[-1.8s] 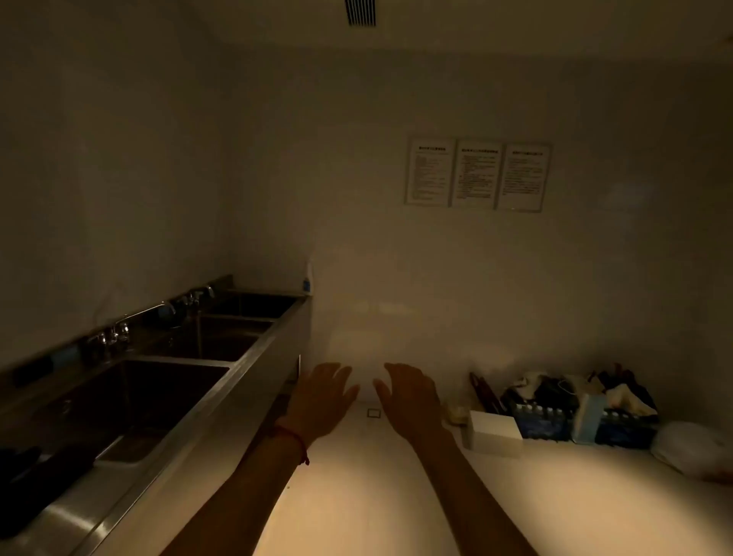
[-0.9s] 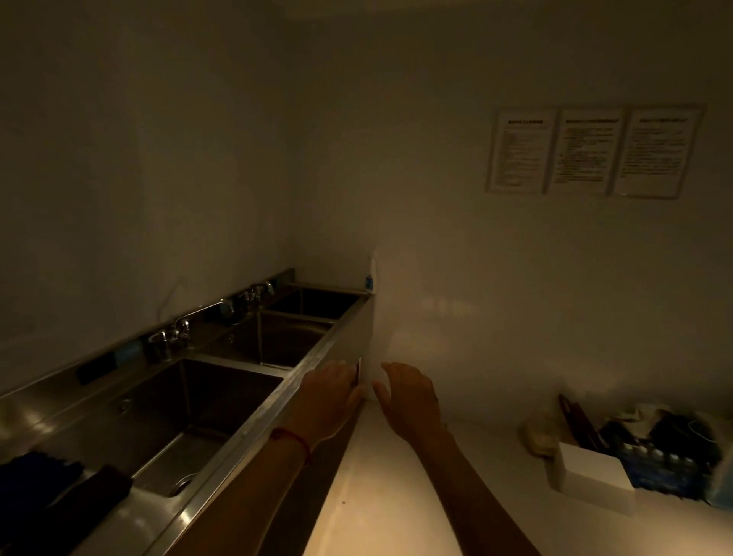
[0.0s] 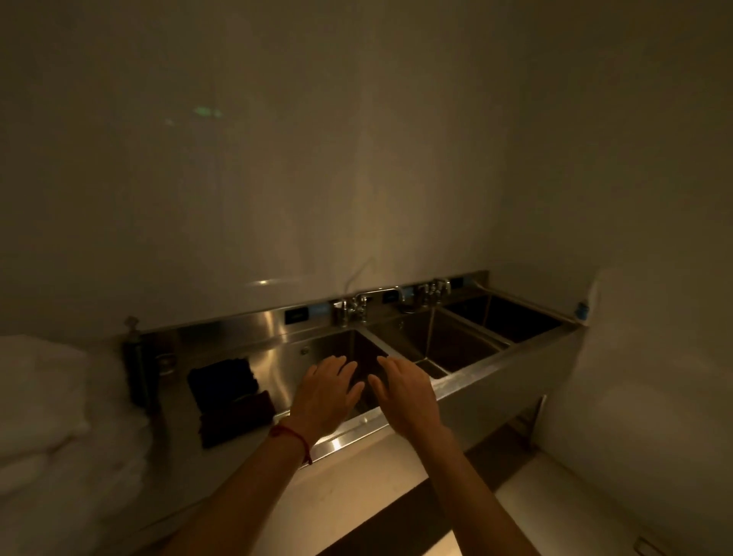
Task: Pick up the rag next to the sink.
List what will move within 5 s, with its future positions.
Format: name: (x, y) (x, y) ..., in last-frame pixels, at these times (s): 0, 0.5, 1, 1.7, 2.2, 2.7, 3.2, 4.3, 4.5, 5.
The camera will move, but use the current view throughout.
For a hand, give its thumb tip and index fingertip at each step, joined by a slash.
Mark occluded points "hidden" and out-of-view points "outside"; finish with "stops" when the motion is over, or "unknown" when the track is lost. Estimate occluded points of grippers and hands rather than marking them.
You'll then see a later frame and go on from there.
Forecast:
left hand: (361, 377)/(355, 352) (302, 368)/(298, 360) (272, 353)/(268, 338) (244, 382)/(239, 365) (240, 405)/(233, 390) (240, 414)/(232, 395) (245, 424)/(232, 403) (239, 450)/(238, 420) (230, 449)/(234, 417) (235, 433)/(238, 403)
right hand: (369, 374)/(378, 352) (313, 366)/(318, 346) (282, 354)/(285, 335) (250, 376)/(249, 357) (249, 418)/(247, 397) (243, 412)/(239, 392) (242, 422)/(239, 398) (249, 430)/(244, 408) (245, 422)/(246, 401) (256, 417)/(250, 394)

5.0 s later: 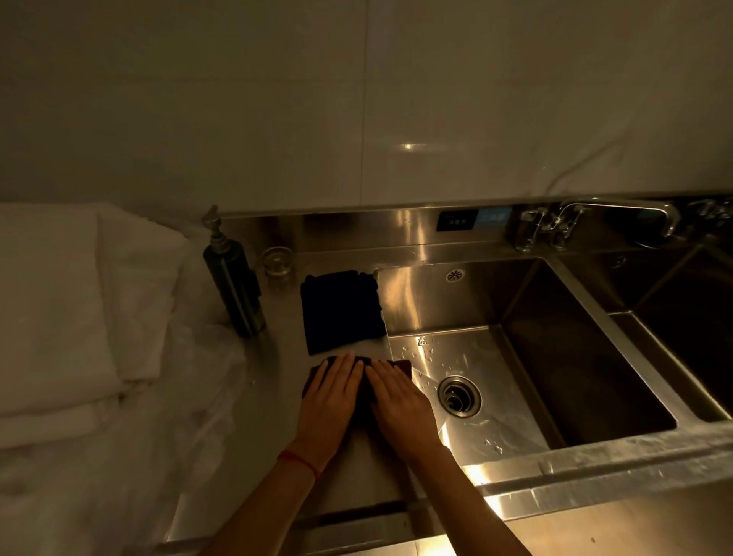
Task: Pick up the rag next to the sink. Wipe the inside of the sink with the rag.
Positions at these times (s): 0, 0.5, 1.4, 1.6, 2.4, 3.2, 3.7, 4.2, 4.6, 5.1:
dark reddish-brown rag: (362, 385) (385, 393) (521, 423) (568, 421) (708, 406) (711, 361) (700, 361) (706, 361) (678, 359) (652, 360)
left hand: (342, 418)/(351, 377) (372, 420)/(373, 378) (530, 443)/(548, 408) (572, 438)/(602, 408) (698, 423)/outside (683, 366)/(723, 343) (679, 361)/(715, 340) (692, 371)/(719, 347) (673, 379)/(689, 356) (657, 352)/(662, 338)
right hand: (374, 407)/(371, 374) (391, 415)/(394, 378) (543, 444)/(562, 407) (598, 446)/(622, 409) outside outside outside outside outside outside

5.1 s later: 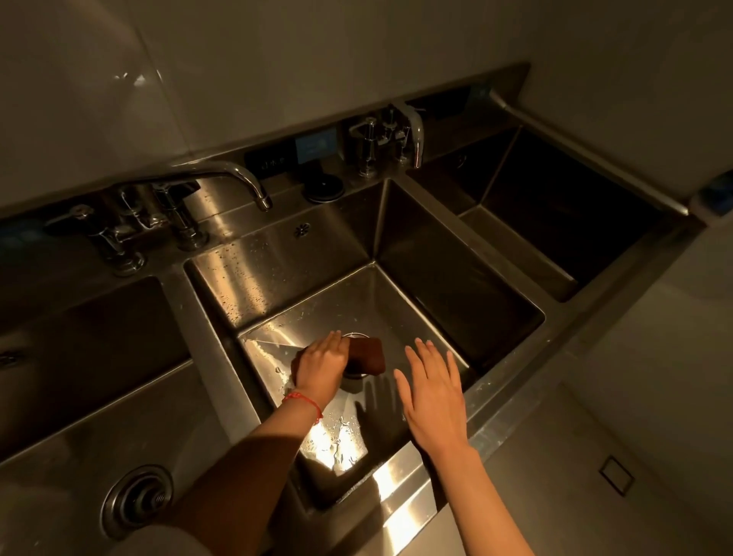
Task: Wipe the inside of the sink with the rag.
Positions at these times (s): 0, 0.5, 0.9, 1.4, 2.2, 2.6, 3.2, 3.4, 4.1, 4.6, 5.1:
dark reddish-brown rag: (346, 359) (326, 358) (319, 357) (318, 376) (316, 374) (304, 357) (304, 362) (308, 370) (293, 347) (286, 334) (283, 329)
left hand: (335, 359)/(343, 333) (320, 350)/(321, 334) (312, 350)/(311, 334) (337, 426)/(329, 404) (331, 401)/(327, 405) (311, 367)/(307, 343) (315, 376)/(311, 354) (326, 386)/(316, 364) (301, 360)/(300, 335) (294, 347)/(291, 324) (290, 340)/(287, 319)
right hand: (396, 366)/(406, 345) (391, 364)/(401, 345) (390, 361)/(403, 353) (396, 363)/(405, 356) (395, 367)/(404, 357) (393, 365)/(405, 356) (395, 365)/(406, 359) (395, 364)/(406, 356) (394, 362)/(405, 357) (392, 350)/(404, 356) (392, 352)/(406, 359)

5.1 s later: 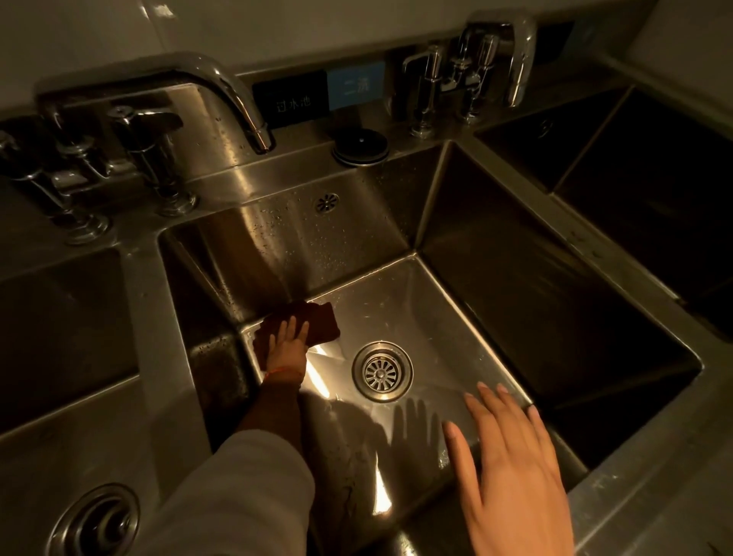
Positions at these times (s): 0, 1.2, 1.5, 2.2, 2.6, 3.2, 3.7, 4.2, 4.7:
dark reddish-brown rag: (295, 328) (312, 335) (299, 341) (313, 355) (293, 356) (316, 331) (289, 334) (316, 336) (315, 337)
left hand: (303, 342)/(302, 315) (314, 359)/(319, 324) (306, 366)/(308, 330) (318, 378)/(324, 344) (304, 373)/(302, 340) (316, 351)/(325, 319) (298, 347)/(300, 317) (314, 356)/(329, 327) (340, 351)/(330, 328)
right hand: (452, 406)/(466, 408) (452, 416)/(467, 407) (455, 404)/(470, 408) (454, 409)/(468, 412) (456, 406)/(466, 409) (455, 404)/(465, 412) (453, 410)/(467, 410) (460, 404)/(472, 418) (503, 408)/(506, 399)

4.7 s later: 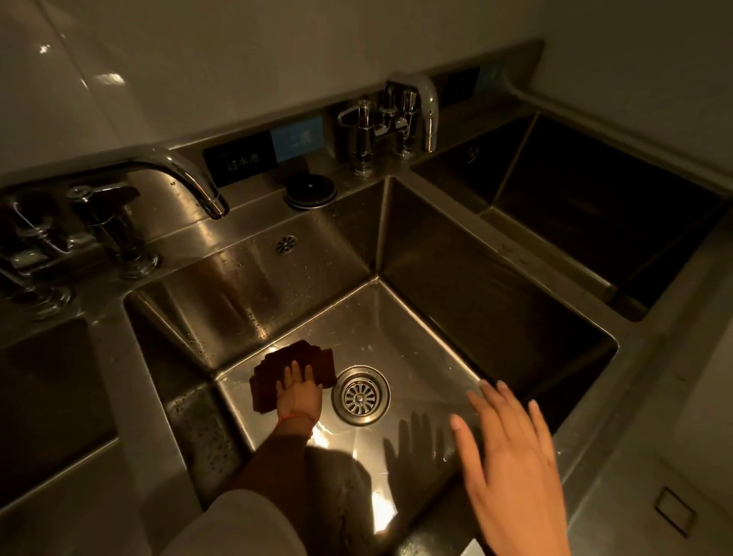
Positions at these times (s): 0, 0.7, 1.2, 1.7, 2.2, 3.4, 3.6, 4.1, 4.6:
dark reddish-brown rag: (291, 371) (291, 372) (301, 367) (300, 364) (299, 367) (319, 341) (325, 336) (323, 340) (313, 344)
left hand: (317, 381)/(305, 361) (323, 376)/(306, 354) (323, 389)/(320, 361) (336, 376)/(308, 355) (318, 394)/(306, 357) (339, 357)/(319, 330) (345, 353)/(326, 325) (338, 359)/(316, 332) (333, 363)/(311, 337)
right hand: (455, 408)/(464, 401) (503, 401)/(517, 386) (505, 399)/(516, 379) (514, 393)/(523, 373) (557, 379)/(562, 363) (562, 374)/(563, 361) (561, 370)/(562, 360) (557, 366)/(562, 362) (563, 373)/(562, 359)

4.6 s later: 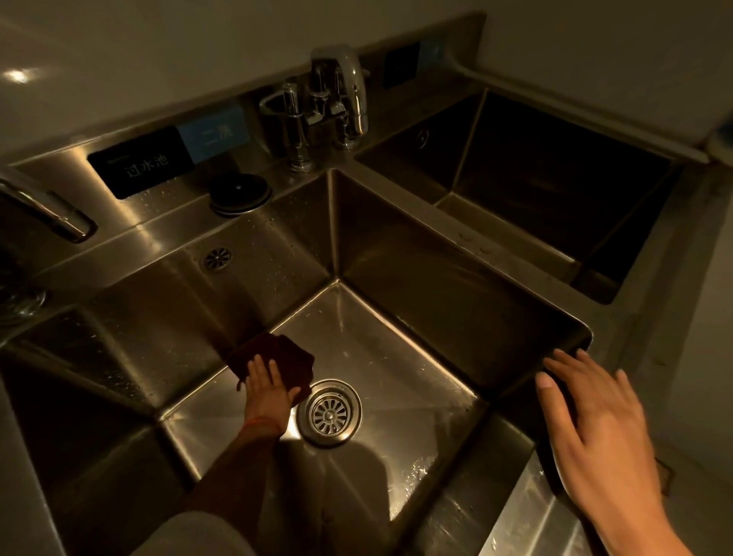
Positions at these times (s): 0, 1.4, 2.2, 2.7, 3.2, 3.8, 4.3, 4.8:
dark reddish-brown rag: (270, 363) (313, 334) (298, 343) (321, 324) (336, 326) stops
left hand: (296, 381)/(268, 356) (331, 352)/(306, 327) (321, 359)/(294, 335) (342, 341)/(319, 316) (344, 348)/(331, 315) (352, 350)/(339, 319) (348, 347)/(342, 317) (358, 343)/(347, 312)

